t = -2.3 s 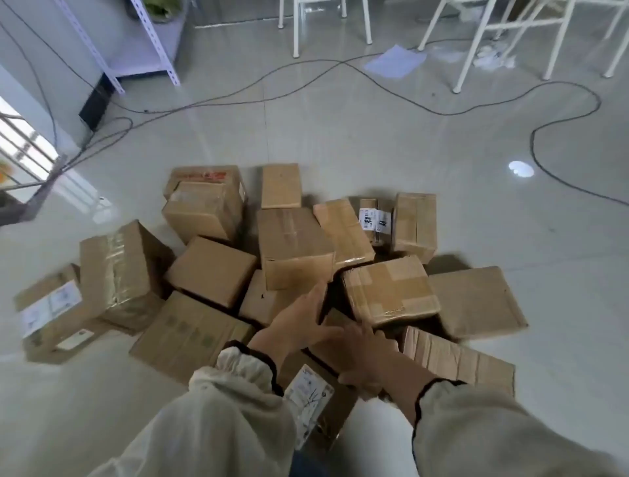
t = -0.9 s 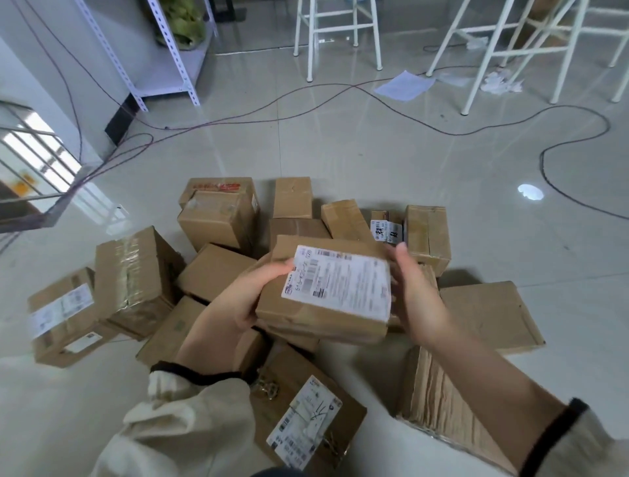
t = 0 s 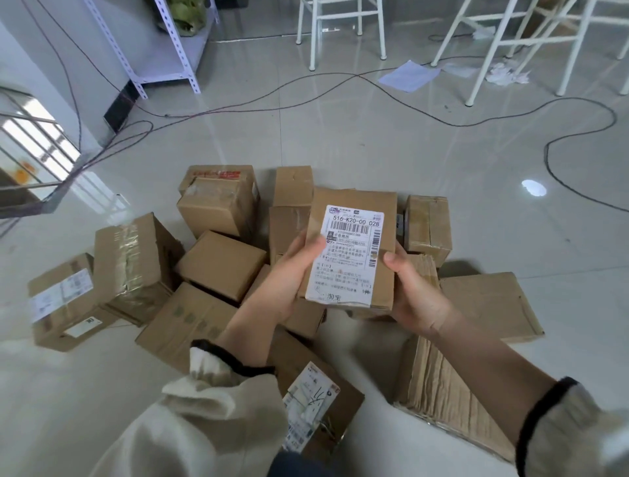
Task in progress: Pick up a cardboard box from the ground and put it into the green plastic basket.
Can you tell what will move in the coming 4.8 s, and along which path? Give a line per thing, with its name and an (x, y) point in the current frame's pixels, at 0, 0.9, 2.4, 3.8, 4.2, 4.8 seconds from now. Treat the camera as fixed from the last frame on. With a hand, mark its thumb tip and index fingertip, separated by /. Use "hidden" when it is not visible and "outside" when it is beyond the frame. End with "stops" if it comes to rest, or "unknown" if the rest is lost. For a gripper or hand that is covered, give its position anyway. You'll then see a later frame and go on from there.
small cardboard box with large white shipping label: (351, 252) (417, 120) hidden hidden hidden hidden
left hand: (320, 237)/(331, 234) (375, 74)/(371, 114) unknown
right hand: (378, 253)/(367, 231) (481, 90)/(436, 119) unknown

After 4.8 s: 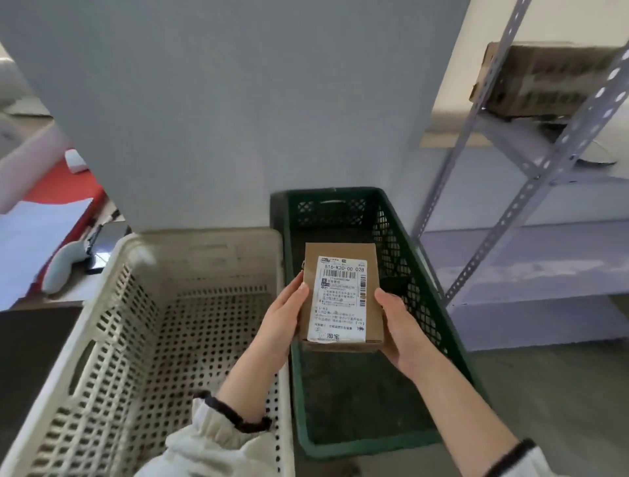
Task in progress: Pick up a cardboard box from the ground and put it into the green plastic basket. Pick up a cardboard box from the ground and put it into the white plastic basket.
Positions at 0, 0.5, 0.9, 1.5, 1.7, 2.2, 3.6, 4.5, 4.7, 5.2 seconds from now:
small cardboard box with large white shipping label: (341, 296) (354, 328) (357, 334) (343, 327) (327, 324) (322, 324) hidden hidden hidden hidden
left hand: (307, 287)/(306, 274) (334, 322)/(332, 315) (339, 325)/(336, 318) (337, 367)/(340, 340) (323, 361)/(322, 341) (320, 357)/(318, 339) unknown
right hand: (372, 291)/(363, 292) (370, 322)/(366, 328) (370, 331)/(366, 335) (360, 325)/(362, 313) (343, 322)/(346, 309) (339, 321)/(341, 309) unknown

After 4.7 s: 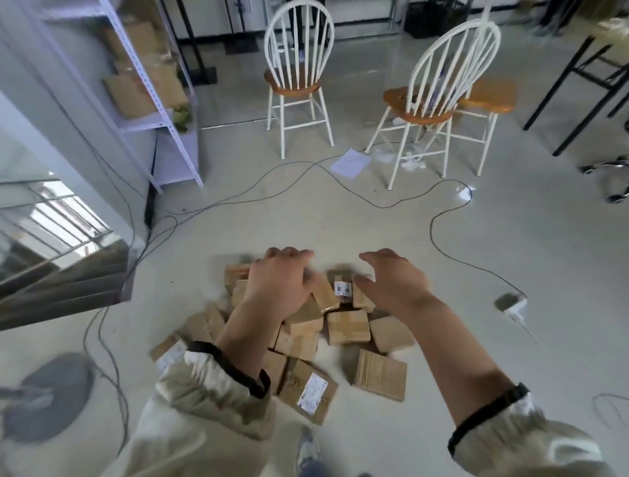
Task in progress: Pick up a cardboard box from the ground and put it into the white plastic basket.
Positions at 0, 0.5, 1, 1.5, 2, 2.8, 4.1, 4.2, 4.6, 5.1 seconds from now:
wide taped cardboard box with small white label: (305, 315) (305, 315) (305, 315) (306, 315) (310, 321) (309, 325) (319, 325) (319, 325) (319, 319) (343, 263)
left hand: (314, 267)/(313, 245) (316, 285)/(313, 279) (299, 314)/(295, 312) (299, 317)/(291, 314) (302, 306)/(292, 293) (308, 305)/(301, 295) (290, 310)/(291, 306) (290, 311)/(292, 306) (289, 306)/(289, 302) (303, 269)/(306, 265)
right hand: (359, 268)/(361, 253) (342, 286)/(343, 282) (321, 312)/(323, 307) (316, 322)/(318, 309) (315, 318)/(314, 310) (309, 329)/(318, 306) (340, 309)/(339, 315) (340, 310)/(339, 315) (341, 304)/(336, 306) (378, 274)/(374, 275)

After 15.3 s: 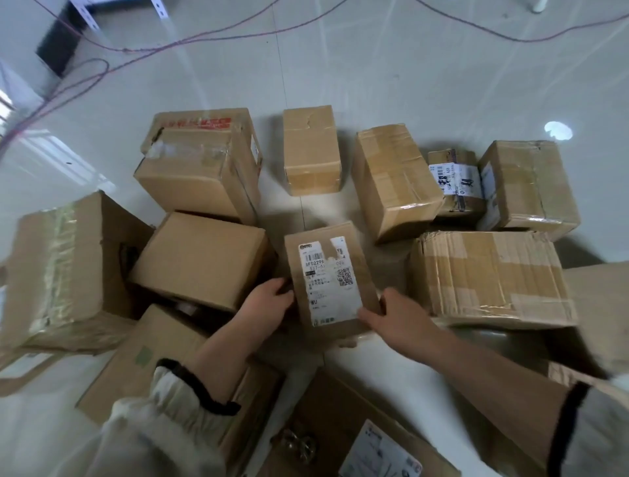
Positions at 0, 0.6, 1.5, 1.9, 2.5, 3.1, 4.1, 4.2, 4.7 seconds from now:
right hand: (355, 308)/(372, 306) (365, 301)/(360, 291) unknown

